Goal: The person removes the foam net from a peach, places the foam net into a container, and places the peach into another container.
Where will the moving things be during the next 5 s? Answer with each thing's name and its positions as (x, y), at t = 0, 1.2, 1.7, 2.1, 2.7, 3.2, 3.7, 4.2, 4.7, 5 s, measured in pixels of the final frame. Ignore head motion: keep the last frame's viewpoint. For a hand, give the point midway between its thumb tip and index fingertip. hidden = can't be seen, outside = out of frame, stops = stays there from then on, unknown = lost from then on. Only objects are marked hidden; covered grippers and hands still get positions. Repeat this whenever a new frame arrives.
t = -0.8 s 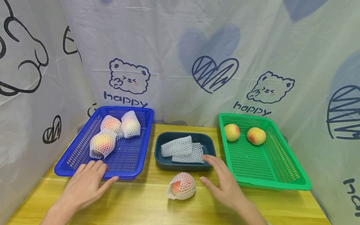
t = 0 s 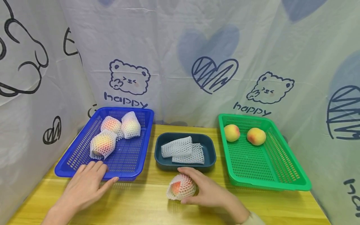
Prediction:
red-blushed peach: (183, 187) (182, 187) (183, 186) (186, 179) (191, 162) (189, 157) (184, 156) (182, 151) stops
white foam net: (181, 187) (180, 188) (181, 187) (183, 180) (186, 162) (185, 156) (180, 154) (181, 151) stops
left hand: (115, 175) (115, 174) (116, 173) (119, 165) (153, 150) (180, 149) (182, 149) (178, 146) (174, 143) (175, 144)
right hand: (178, 181) (177, 183) (178, 182) (180, 176) (184, 160) (183, 153) (181, 154) (185, 149) (200, 144) (195, 147)

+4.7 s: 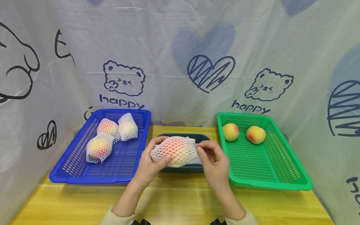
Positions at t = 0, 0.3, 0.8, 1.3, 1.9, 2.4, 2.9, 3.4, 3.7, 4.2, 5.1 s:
red-blushed peach: (175, 152) (177, 153) (178, 155) (177, 154) (179, 155) (184, 153) (188, 151) (195, 147) (209, 144) (251, 134) (236, 140)
white foam net: (175, 152) (175, 153) (178, 155) (177, 154) (178, 155) (178, 154) (179, 152) (174, 149) (173, 144) (185, 150) (184, 157)
left hand: (170, 145) (171, 146) (174, 149) (173, 148) (175, 149) (173, 147) (167, 147) (160, 143) (161, 141) (172, 144) (175, 151)
right hand: (197, 146) (192, 149) (192, 149) (188, 149) (183, 153) (188, 151) (192, 148) (196, 145) (210, 141) (246, 131) (232, 135)

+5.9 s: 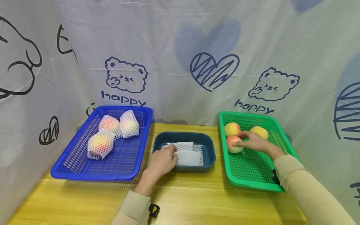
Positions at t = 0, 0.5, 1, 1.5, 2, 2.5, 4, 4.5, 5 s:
red-blushed peach: (235, 144) (236, 146) (239, 144) (243, 144) stops
left hand: (175, 151) (175, 150) (175, 147) (174, 143) (166, 140) (140, 133) (110, 139) stops
right hand: (231, 138) (232, 139) (236, 135) (244, 134) (249, 154) (246, 174) (245, 179) stops

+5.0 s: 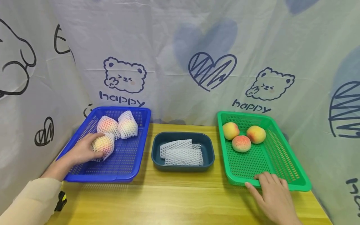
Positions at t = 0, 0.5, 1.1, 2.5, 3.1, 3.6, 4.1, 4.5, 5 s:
yellow peach in foam net: (102, 146) (102, 145) (99, 142) (119, 146) (141, 157) (159, 171) (171, 188) (177, 197) (178, 196)
left hand: (109, 142) (109, 140) (104, 137) (122, 142) (144, 154) (160, 168) (172, 184) (177, 191) (179, 191)

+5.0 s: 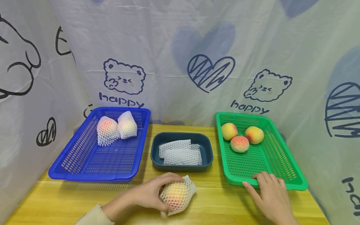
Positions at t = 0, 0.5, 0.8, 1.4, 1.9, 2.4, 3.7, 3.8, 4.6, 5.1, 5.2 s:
left hand: (178, 190) (177, 190) (177, 185) (158, 162) (127, 159) (113, 171) (113, 175) stops
right hand: (242, 177) (242, 177) (242, 177) (242, 177) (242, 177) (242, 177) (228, 167) (223, 167) (190, 174) (175, 184) (174, 185)

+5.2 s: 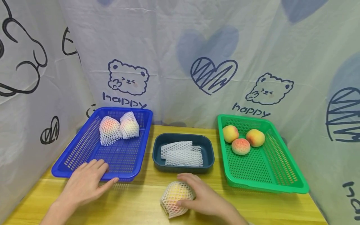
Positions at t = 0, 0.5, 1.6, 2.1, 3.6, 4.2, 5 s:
yellow peach in foam net: (177, 199) (173, 201) (175, 193) (183, 173) (187, 154) (186, 152) (179, 147)
left hand: (115, 175) (115, 174) (117, 171) (133, 159) (188, 155) (184, 149) (176, 142)
right hand: (175, 185) (170, 189) (175, 183) (185, 163) (190, 147) (204, 141) (197, 149)

